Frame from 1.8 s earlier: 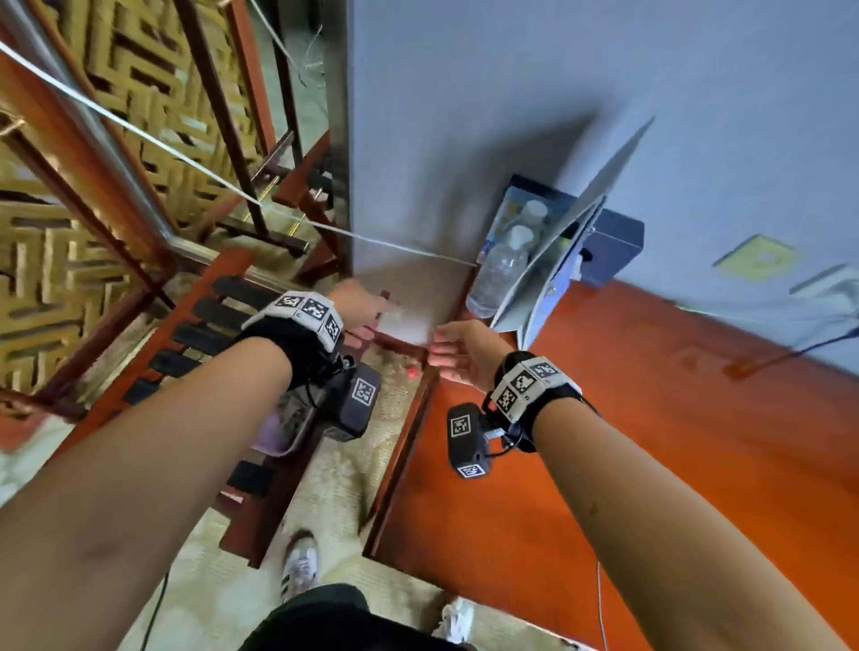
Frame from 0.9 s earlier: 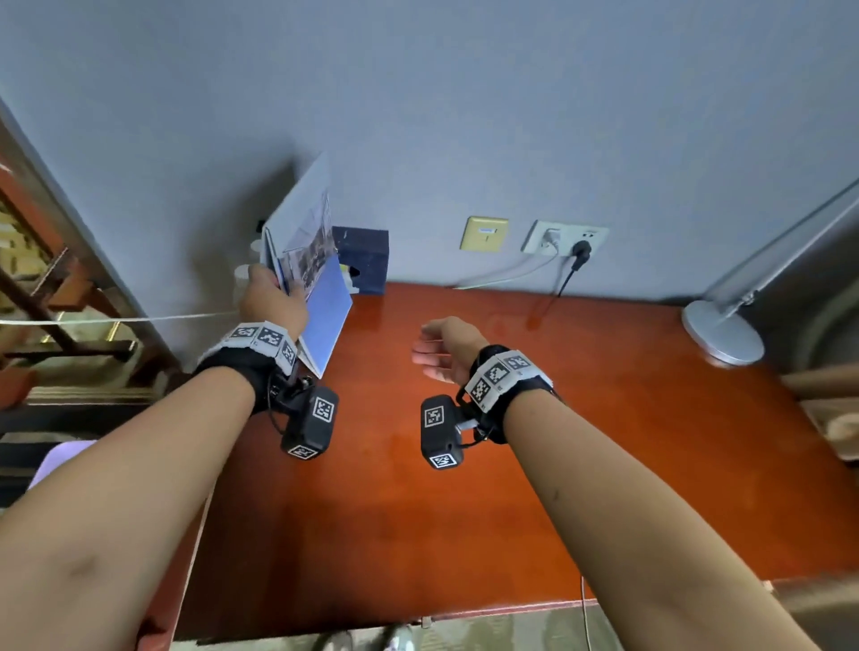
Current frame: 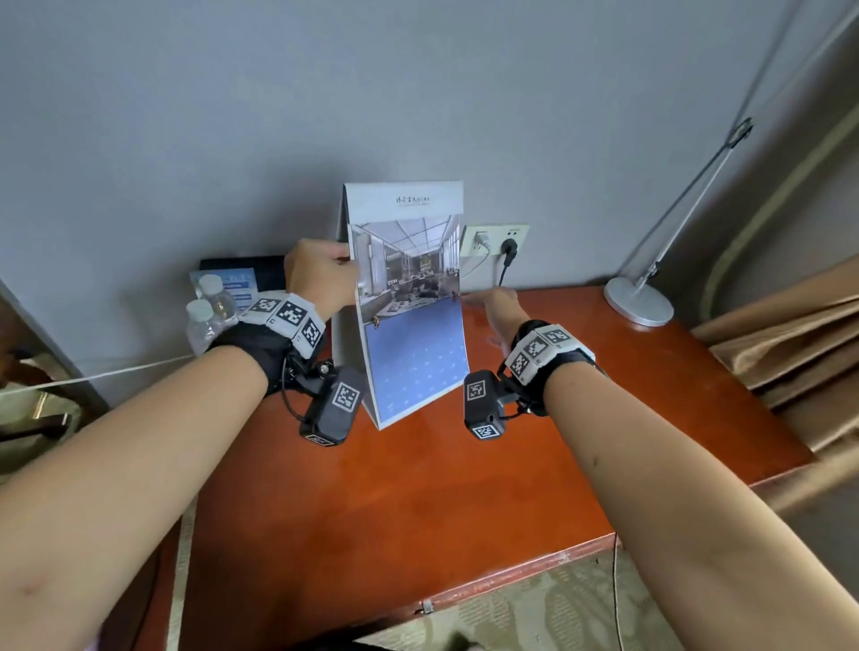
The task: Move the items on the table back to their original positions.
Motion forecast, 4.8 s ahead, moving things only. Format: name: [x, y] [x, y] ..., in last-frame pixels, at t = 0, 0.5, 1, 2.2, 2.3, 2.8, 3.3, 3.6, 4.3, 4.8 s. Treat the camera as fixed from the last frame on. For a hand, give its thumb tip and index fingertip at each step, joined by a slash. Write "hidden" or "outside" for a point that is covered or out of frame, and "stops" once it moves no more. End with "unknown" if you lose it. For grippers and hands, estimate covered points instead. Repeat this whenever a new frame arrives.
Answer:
standing desk calendar: [409, 302] [568, 311] [640, 290] [594, 266] [592, 270] [584, 268] [584, 268] [580, 267] [605, 257] [605, 257]
left hand: [355, 268]/[355, 258] [552, 270]/[538, 254] [682, 254]/[654, 246] [623, 235]/[603, 227] [612, 240]/[598, 231] [601, 239]/[587, 232] [599, 237]/[576, 235] [597, 251]/[578, 252] [474, 268]/[460, 274] [232, 280]/[229, 275]
right hand: [459, 296]/[488, 291] [611, 299]/[605, 311] [690, 284]/[681, 285] [635, 259]/[632, 255] [632, 260]/[629, 257] [624, 257]/[621, 256] [624, 259]/[621, 264] [634, 264]/[627, 269] [528, 261]/[528, 265] [316, 288]/[309, 291]

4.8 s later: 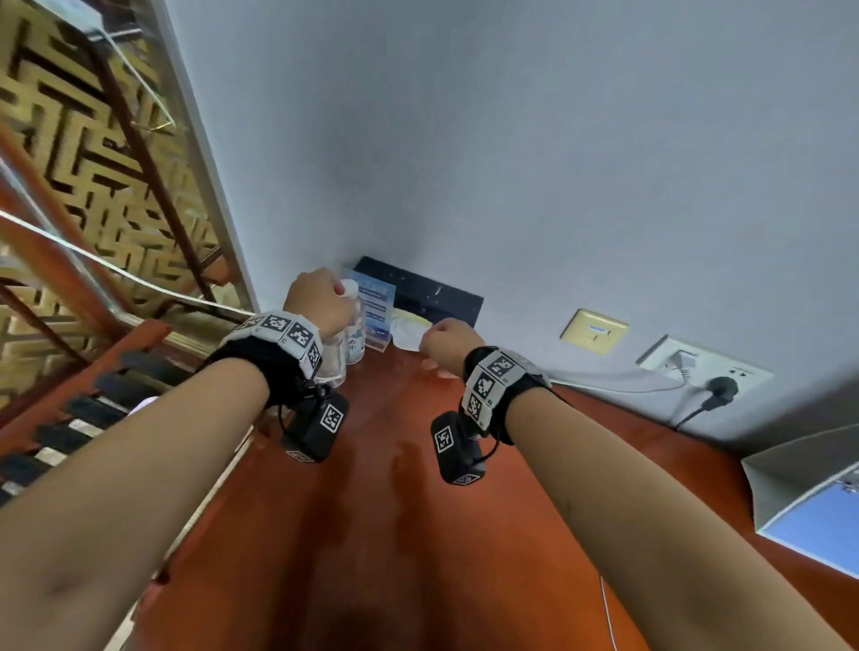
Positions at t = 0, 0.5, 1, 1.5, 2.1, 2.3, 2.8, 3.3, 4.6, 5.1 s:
clear water bottle: [331, 356] [323, 345] [343, 355] [532, 435] [728, 476] [742, 465] [735, 453] stops
clear water bottle: [353, 326] [346, 325] [401, 350] [610, 440] [768, 488] [762, 477] [752, 458] [746, 451] [740, 453] [744, 460]
left hand: [345, 301]/[348, 294] [332, 326]/[323, 305] [353, 337]/[356, 324] [545, 407]/[557, 415] [756, 447]/[780, 451] [768, 446]/[790, 441] [766, 433]/[786, 413] [765, 426]/[789, 405] [762, 427]/[794, 411] [777, 434]/[784, 397]
right hand: [425, 342]/[420, 340] [354, 310]/[337, 274] [404, 332]/[409, 312] [629, 423]/[634, 399] [813, 480]/[813, 460] [810, 467]/[806, 448] [805, 442]/[798, 424] [802, 433]/[794, 420] [793, 441]/[787, 429] [789, 454]/[802, 409]

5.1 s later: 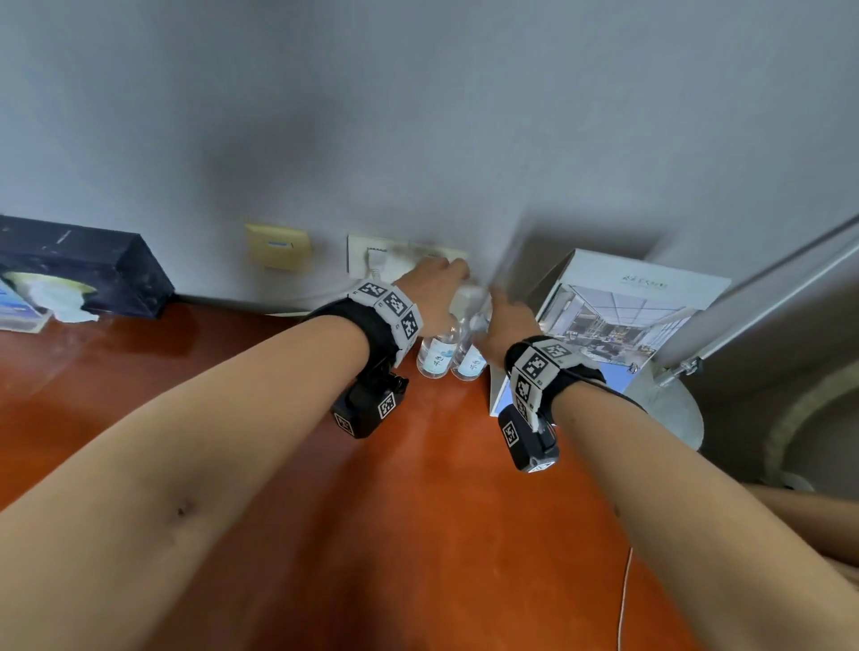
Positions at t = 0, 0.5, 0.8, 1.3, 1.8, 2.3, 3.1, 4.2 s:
clear water bottle: [472, 349] [491, 336] stops
blue acrylic sign stand: [16, 309] [16, 309] [16, 309] [29, 291] [60, 308] [318, 345] [389, 336] [381, 328]
left hand: [452, 318]/[462, 275] [213, 279]/[227, 241] outside outside outside [246, 299]/[263, 299] [368, 296]/[366, 295] [262, 258]/[258, 263]
right hand: [478, 335]/[491, 283] [267, 316]/[283, 259] [71, 300]/[93, 252] outside [2, 249]/[1, 250] [340, 304]/[329, 300] [429, 306]/[416, 306] [329, 291]/[329, 266]

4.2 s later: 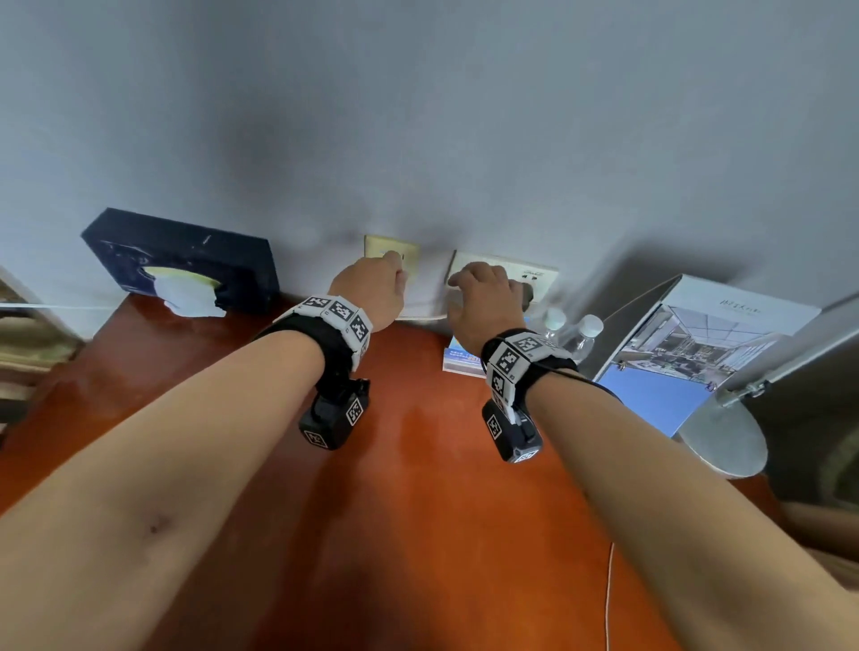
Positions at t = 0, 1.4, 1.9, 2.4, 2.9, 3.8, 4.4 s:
dark tissue box: [185, 263] [174, 254] [222, 283] [354, 383] [357, 362] [376, 336] [378, 322]
left hand: [402, 268]/[392, 272] [120, 265]/[137, 216] [174, 306]/[180, 245] [311, 376]/[316, 328] [322, 347]/[291, 332] [344, 321]/[312, 315] [335, 312]/[310, 282]
right hand: [454, 300]/[451, 278] [213, 290]/[227, 241] [279, 309]/[290, 256] [398, 384]/[435, 352] [408, 357]/[429, 352] [415, 348]/[432, 375] [411, 331]/[425, 365]

